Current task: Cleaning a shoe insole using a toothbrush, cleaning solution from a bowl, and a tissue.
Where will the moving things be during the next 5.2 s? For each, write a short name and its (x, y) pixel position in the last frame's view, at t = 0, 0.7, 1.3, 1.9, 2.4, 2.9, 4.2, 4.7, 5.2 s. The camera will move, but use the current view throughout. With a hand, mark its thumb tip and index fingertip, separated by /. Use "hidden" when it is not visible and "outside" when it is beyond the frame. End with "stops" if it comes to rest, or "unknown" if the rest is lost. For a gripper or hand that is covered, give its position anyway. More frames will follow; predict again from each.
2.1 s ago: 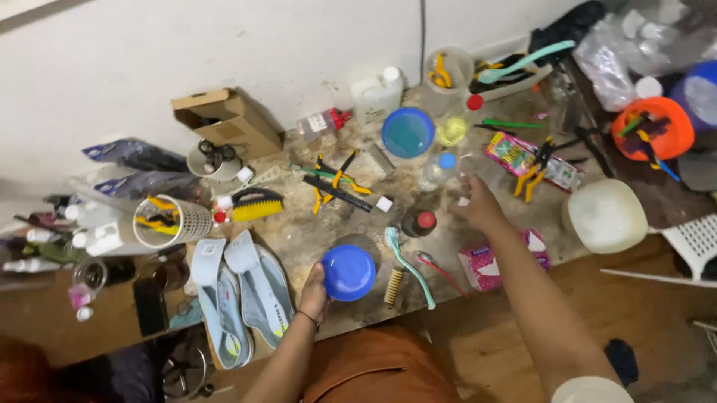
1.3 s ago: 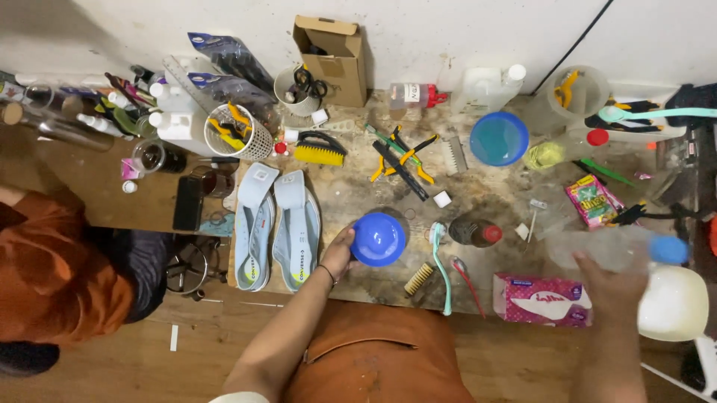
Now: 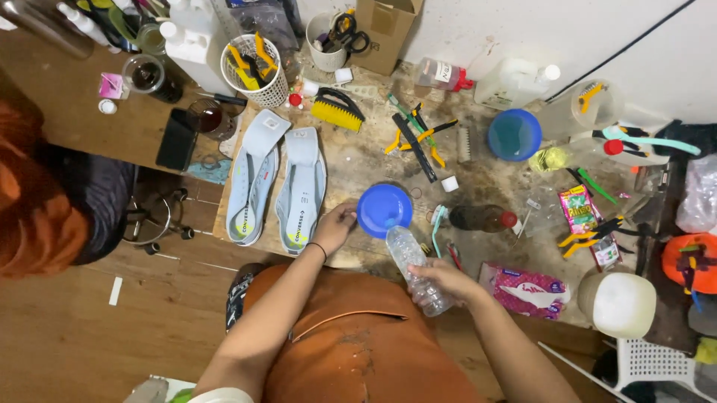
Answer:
clear plastic bottle with blue cap: (416, 269) (439, 265) (454, 211) (442, 200) (436, 210) (441, 201) (442, 208) (450, 206) (461, 203)
right hand: (406, 271)/(405, 274) (426, 276)/(450, 274) (448, 210)/(449, 199) (431, 195)/(434, 187) (427, 211)/(435, 202) (433, 203)/(440, 199) (439, 212)/(428, 199) (447, 210)/(440, 196) (461, 204)/(451, 191)

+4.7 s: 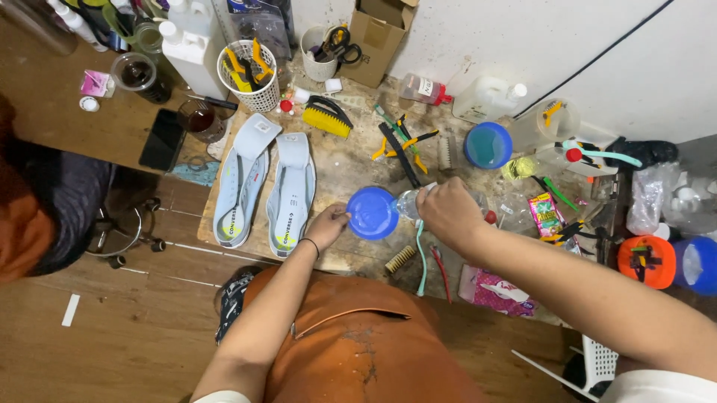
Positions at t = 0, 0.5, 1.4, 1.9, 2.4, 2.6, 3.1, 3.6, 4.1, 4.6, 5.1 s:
clear plastic bottle with blue cap: (437, 204) (448, 200) (438, 203) (432, 206) (436, 206) (431, 198) (427, 198) (429, 210) (419, 219) (391, 265) (417, 300)
left hand: (353, 213)/(349, 209) (352, 214)/(348, 210) (354, 213)/(349, 211) (354, 213)/(349, 211) (353, 213)/(348, 211) (353, 214)/(348, 211) (353, 212)/(348, 210) (353, 212)/(347, 211) (353, 212)/(346, 211) (344, 208)/(343, 212) (338, 204)/(341, 216)
right hand: (435, 207)/(427, 195) (448, 201)/(438, 189) (430, 202)/(433, 196) (426, 210)/(419, 202) (430, 212)/(424, 201) (424, 202)/(423, 197) (420, 200)/(422, 200) (425, 213)/(422, 206) (436, 222)/(425, 209) (402, 278)/(418, 259) (426, 303)/(430, 284)

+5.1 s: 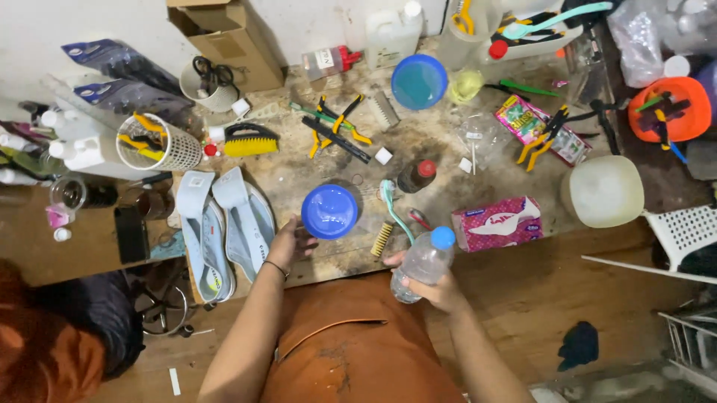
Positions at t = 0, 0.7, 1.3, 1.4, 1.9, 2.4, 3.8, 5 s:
clear plastic bottle with blue cap: (422, 265) (488, 140) (446, 117) (445, 118) (441, 126) stops
left hand: (294, 215)/(308, 223) (292, 214)/(305, 223) (295, 228)/(299, 231) (295, 236)/(301, 240) (259, 349)/(253, 337) (291, 350)/(295, 352) (278, 288)/(277, 289) (308, 290)/(313, 288)
right hand: (399, 280)/(397, 259) (455, 144)/(492, 140) (427, 135)/(453, 113) (438, 139)/(464, 113) (436, 285)/(427, 285) (407, 333)/(408, 335) (419, 281)/(417, 275) (345, 139)/(346, 133)

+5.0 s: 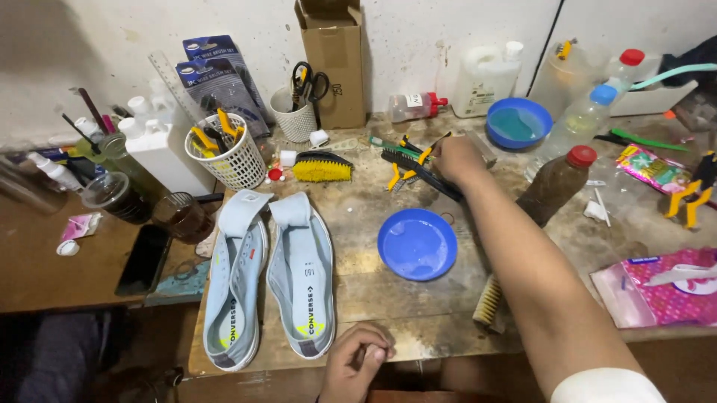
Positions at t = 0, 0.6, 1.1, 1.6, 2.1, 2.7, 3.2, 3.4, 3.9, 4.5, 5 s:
green toothbrush: (401, 150) (400, 145) (422, 145) (417, 103) outside outside outside outside outside outside outside
light blue Converse shoe: (300, 275) (300, 275) (300, 275) (300, 275) (300, 275) (304, 277) (306, 400) outside outside outside outside
left hand: (383, 346)/(389, 349) (385, 345)/(391, 350) (385, 346)/(391, 353) (389, 347)/(392, 361) (291, 362)/(279, 353) (333, 328)/(306, 339) outside outside outside outside outside/(332, 395)
right hand: (434, 164)/(434, 160) (439, 161)/(430, 163) (433, 131)/(432, 131) (455, 130)/(455, 113) outside outside outside outside outside outside outside

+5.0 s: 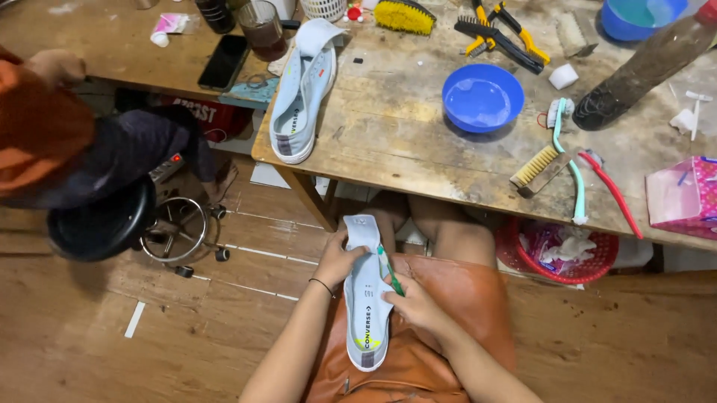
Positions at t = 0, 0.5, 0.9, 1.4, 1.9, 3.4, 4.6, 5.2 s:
green toothbrush: (392, 274) (431, 249) (454, 170) stops
light blue Converse shoe: (367, 294) (368, 283) (371, 287) (369, 279) stops
white tissue: hidden hidden hidden hidden hidden (422, 297) (446, 314) (442, 330)
left hand: (370, 245)/(354, 229) (351, 255)/(355, 226) (359, 246)/(364, 234) (339, 230)/(340, 232) (382, 275)/(434, 258) (329, 302)/(403, 252) (327, 292)/(422, 275) (344, 295)/(448, 333)
right hand: (383, 293)/(380, 286) (440, 270)/(431, 251) (469, 187)/(466, 179) (465, 230)/(475, 249) (433, 243)/(421, 206) (426, 299)/(413, 301) (447, 339)/(444, 326) (461, 393)/(449, 363)

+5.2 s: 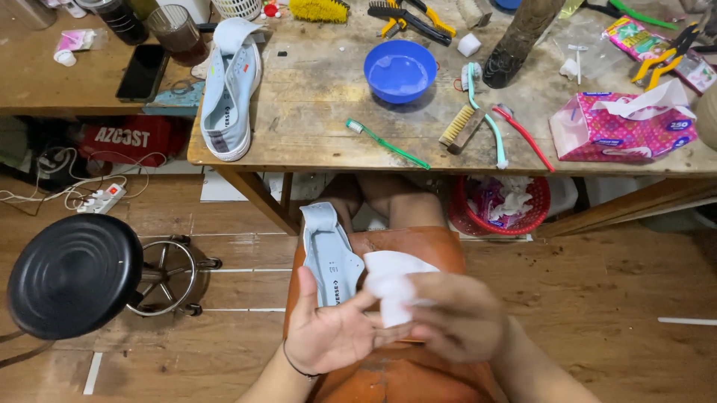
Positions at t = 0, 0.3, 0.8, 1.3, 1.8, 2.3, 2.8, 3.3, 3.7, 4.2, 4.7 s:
white tissue: (395, 283) (385, 304) (395, 304) (405, 299) (445, 279) (397, 302) (389, 320) (436, 263) (371, 332) (458, 288) hidden
left hand: (299, 272)/(400, 284) (325, 271)/(420, 320) (307, 272)/(415, 321) (284, 277)/(385, 259) (271, 307)/(360, 250) (258, 301)/(352, 250) (247, 296)/(342, 249) (336, 309)/(361, 246) (384, 333)/(330, 236) (360, 305)/(324, 284) (327, 268)/(327, 274)
right hand: (422, 335)/(407, 311) (405, 339)/(374, 326) (425, 328)/(400, 319) (425, 328)/(398, 289) (461, 296)/(449, 244) (416, 307)/(402, 284) (401, 327)/(396, 322) (451, 283)/(455, 261) (381, 358)/(372, 339) (479, 310)/(494, 294) (500, 243)/(527, 229)

